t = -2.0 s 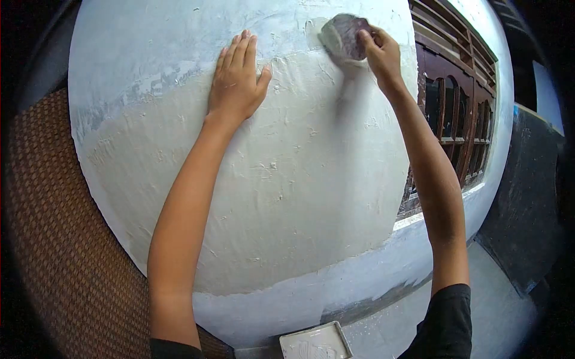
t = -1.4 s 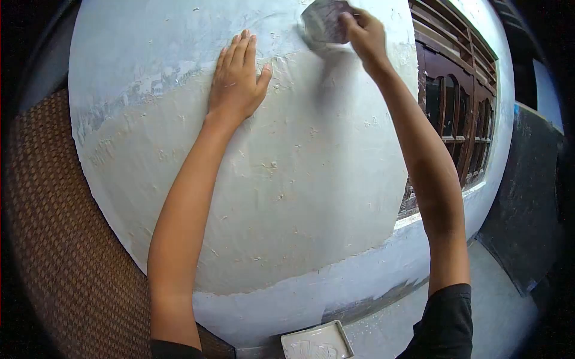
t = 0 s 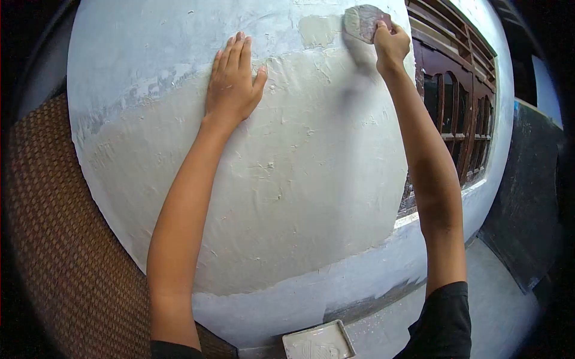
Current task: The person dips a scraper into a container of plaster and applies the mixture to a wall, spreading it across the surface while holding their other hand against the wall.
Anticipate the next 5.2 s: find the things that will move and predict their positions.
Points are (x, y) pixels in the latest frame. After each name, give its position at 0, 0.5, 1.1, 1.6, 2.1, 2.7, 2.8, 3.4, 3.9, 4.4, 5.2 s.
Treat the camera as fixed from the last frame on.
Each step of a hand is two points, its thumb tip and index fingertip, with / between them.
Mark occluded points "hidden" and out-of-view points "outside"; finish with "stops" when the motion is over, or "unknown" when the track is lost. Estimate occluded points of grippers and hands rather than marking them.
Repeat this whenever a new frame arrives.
plaster-covered red scraper: (367, 24) (361, 26) (368, 34) (341, 38) (372, 33) (350, 28) (375, 32) (366, 31) (364, 39) (362, 41) (362, 21)
right hand: (373, 22)/(377, 22) (373, 23)/(376, 20) (373, 32)/(378, 31) (366, 33)/(369, 30) (378, 32)/(381, 32) (364, 26)/(368, 25) (381, 30)/(385, 32) (376, 31)/(381, 30) (377, 37)/(382, 36) (382, 38)/(387, 35) (367, 19)/(370, 15)

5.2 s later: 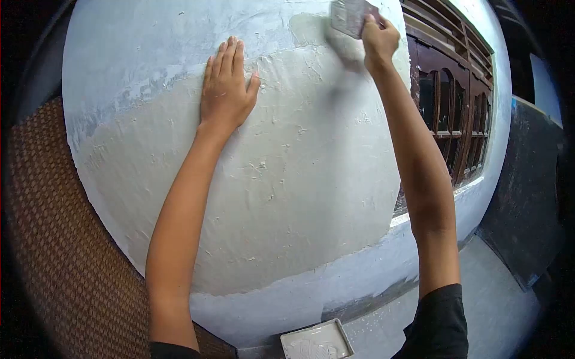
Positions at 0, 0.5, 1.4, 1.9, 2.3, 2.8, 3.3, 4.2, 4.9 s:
plaster-covered red scraper: (354, 18) (338, 23) (362, 26) (354, 31) (361, 22) (336, 20) (317, 23) (373, 30) (376, 42)
right hand: (359, 15)/(363, 12) (352, 20)/(356, 18) (371, 23)/(377, 23) (371, 25)/(377, 24) (370, 20)/(374, 20) (351, 17)/(353, 13) (339, 13)/(345, 9) (380, 27)/(384, 26) (387, 41)/(389, 40)

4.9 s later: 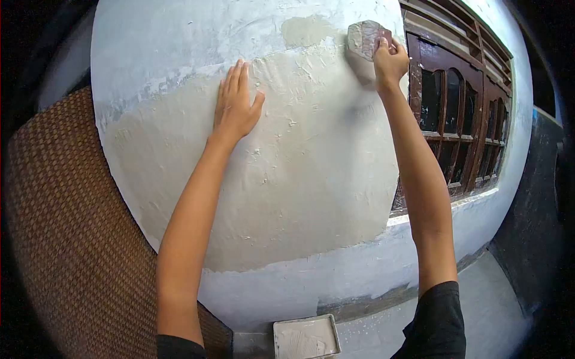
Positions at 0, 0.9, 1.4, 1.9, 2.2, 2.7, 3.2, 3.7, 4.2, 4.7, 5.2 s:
plaster-covered red scraper: (369, 40) (297, 216) (311, 320) (319, 343) (317, 348) (316, 351) (315, 349) (307, 317) (324, 228) (334, 61) (312, 57)
left hand: (260, 92)/(244, 63) (242, 231)/(237, 212) (267, 323)/(265, 315) (282, 355)/(275, 348) (283, 358)/(273, 352) outside/(273, 356) outside/(271, 355) (269, 333)/(263, 325) (252, 252)/(244, 234) (263, 121)/(250, 93) (260, 85)/(248, 61)
right hand: (379, 39)/(384, 37) (310, 209)/(307, 205) (316, 317)/(315, 316) (325, 345)/(322, 343) (323, 349)/(319, 348) (321, 351)/(317, 348) (316, 346)/(314, 345) (312, 317)/(309, 312) (334, 238)/(329, 230) (343, 86)/(343, 67) (321, 78)/(313, 58)

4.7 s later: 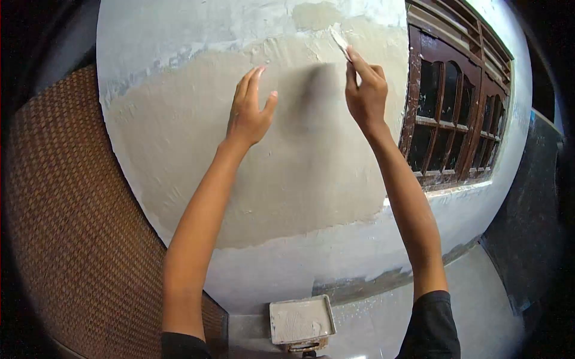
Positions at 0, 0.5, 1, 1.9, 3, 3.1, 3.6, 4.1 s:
plaster-covered red scraper: (341, 44) (320, 39) (319, 50) (352, 18) (370, 11) (346, 16) (367, 20) (371, 26)
left hand: (273, 94)/(262, 68) (271, 61)/(260, 39) (267, 51)/(257, 28) unknown
right hand: (349, 67)/(350, 50) (328, 59)/(321, 41) (328, 68)/(322, 52) (356, 16)/(360, 11) (376, 9)/(381, 4) (361, 13)/(365, 5) (369, 18)/(375, 12) (372, 22)/(379, 16)

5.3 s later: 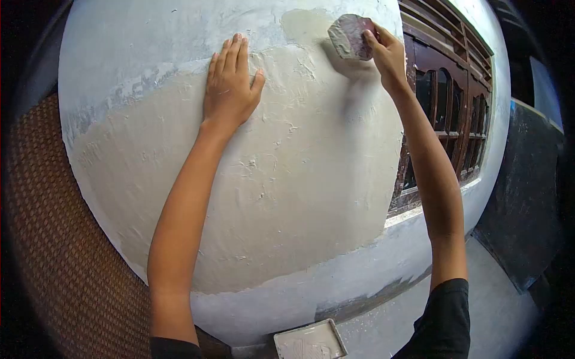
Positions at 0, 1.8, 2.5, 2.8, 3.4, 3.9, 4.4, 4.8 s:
plaster-covered red scraper: (352, 37) (352, 36) (364, 38) (366, 38) (366, 28) (366, 39) (375, 40) (396, 44)
right hand: (366, 31)/(368, 23) (372, 31)/(372, 23) (371, 32)/(370, 25) (376, 32)/(376, 25) (376, 23)/(376, 18) (376, 33)/(377, 26) (392, 37)/(393, 30) (408, 42)/(411, 37)

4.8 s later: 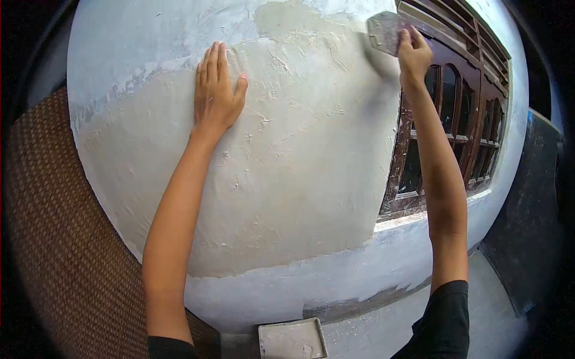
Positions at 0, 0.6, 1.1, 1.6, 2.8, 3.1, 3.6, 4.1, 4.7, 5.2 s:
plaster-covered red scraper: (388, 33) (337, 22) (353, 21) (334, 17) (380, 50) (328, 30) (348, 40) (352, 125) (299, 312) (304, 344)
left hand: (242, 76)/(223, 44) (251, 85)/(233, 53) (249, 85)/(233, 53) unknown
right hand: (401, 30)/(405, 25) (351, 16)/(353, 9) (362, 15)/(364, 9) (352, 13)/(357, 8) (387, 43)/(392, 39) (346, 22)/(354, 18) (360, 34)/(365, 30) (368, 121)/(369, 117) (305, 306)/(303, 304) (309, 343)/(309, 341)

